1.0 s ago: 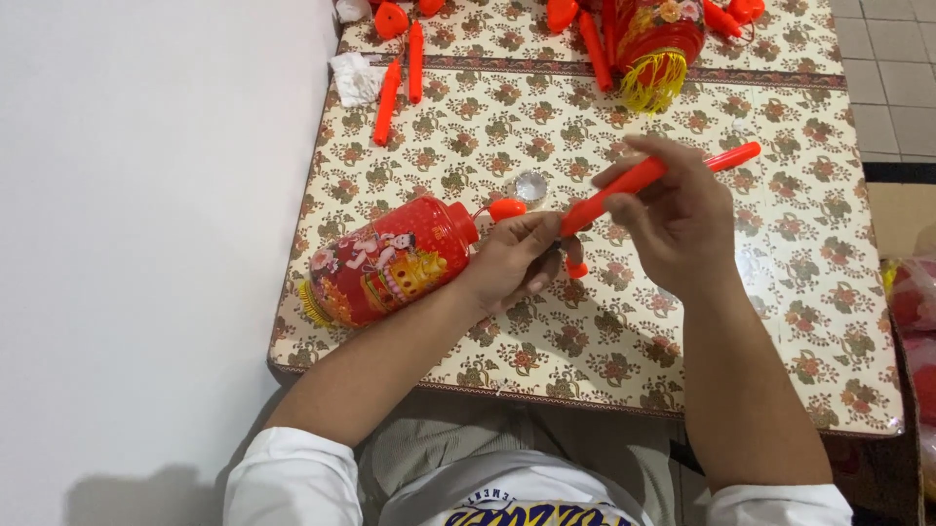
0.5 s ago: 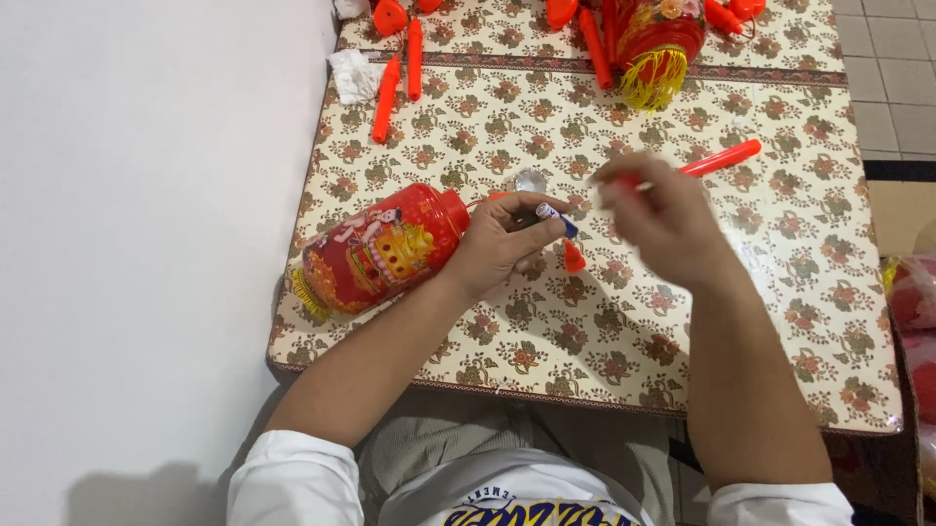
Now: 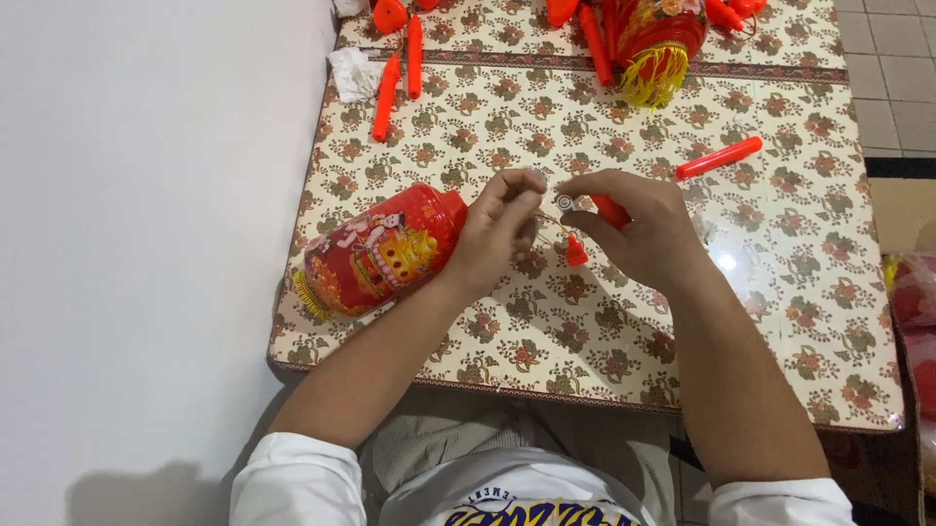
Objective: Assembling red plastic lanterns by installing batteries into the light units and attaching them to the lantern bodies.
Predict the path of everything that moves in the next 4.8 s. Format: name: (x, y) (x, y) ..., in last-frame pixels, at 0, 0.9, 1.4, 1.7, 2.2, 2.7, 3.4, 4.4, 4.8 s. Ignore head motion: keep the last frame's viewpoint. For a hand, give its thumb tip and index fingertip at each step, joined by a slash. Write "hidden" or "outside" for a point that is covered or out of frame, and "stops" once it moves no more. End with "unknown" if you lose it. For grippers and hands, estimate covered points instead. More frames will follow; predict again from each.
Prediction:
red lantern with yellow tassel: (379, 250) (379, 250) (378, 248) (371, 230) (364, 224) stops
red plastic handle tube: (611, 210) (618, 227) (609, 201) (580, 170) (569, 177) (601, 207) (624, 196) (603, 226) (603, 226)
blue and white battery: (565, 203) (570, 231) (569, 198) (548, 165) (544, 168) stops
black and copper battery: hidden (533, 236) (521, 194) (530, 165) (528, 162) (534, 169) stops
small red wired handle cap: (575, 251) (576, 250) (573, 245) (569, 234) (554, 229) (554, 229) (552, 226) (545, 223) (540, 226)
red dome light unit: (501, 197) (503, 199) (505, 192) (506, 188) hidden hidden (474, 209) stops
left hand: (532, 193)/(543, 187) (560, 240)/(552, 218) (533, 194)/(532, 195) (535, 176)/(533, 152) (533, 169)/(519, 164) (532, 174)/(520, 167) (559, 246)/(560, 225) (553, 238)/(560, 210) (554, 242)/(559, 209)
right hand: (568, 212)/(559, 186) (569, 224)/(564, 217) (562, 206)/(561, 189) (542, 184)/(550, 160) (539, 180)/(542, 161) (569, 176)/(567, 159) (640, 187)/(649, 162) (596, 233)/(594, 221) (600, 236)/(595, 226)

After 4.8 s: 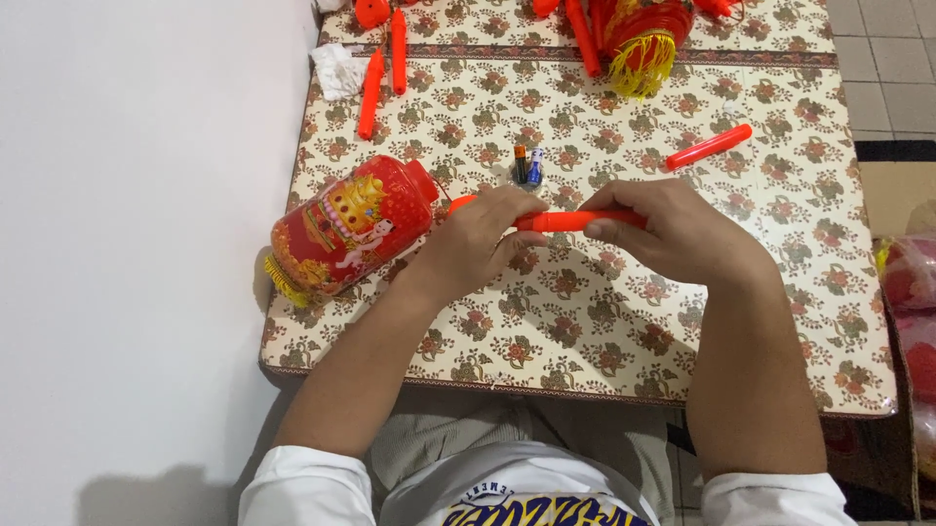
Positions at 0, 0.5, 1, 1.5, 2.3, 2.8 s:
right hand: (590, 230)/(584, 221) (582, 232)/(587, 225) (582, 215)/(580, 226) (578, 228)/(579, 228) (582, 220)/(585, 234) (570, 238)/(574, 220)

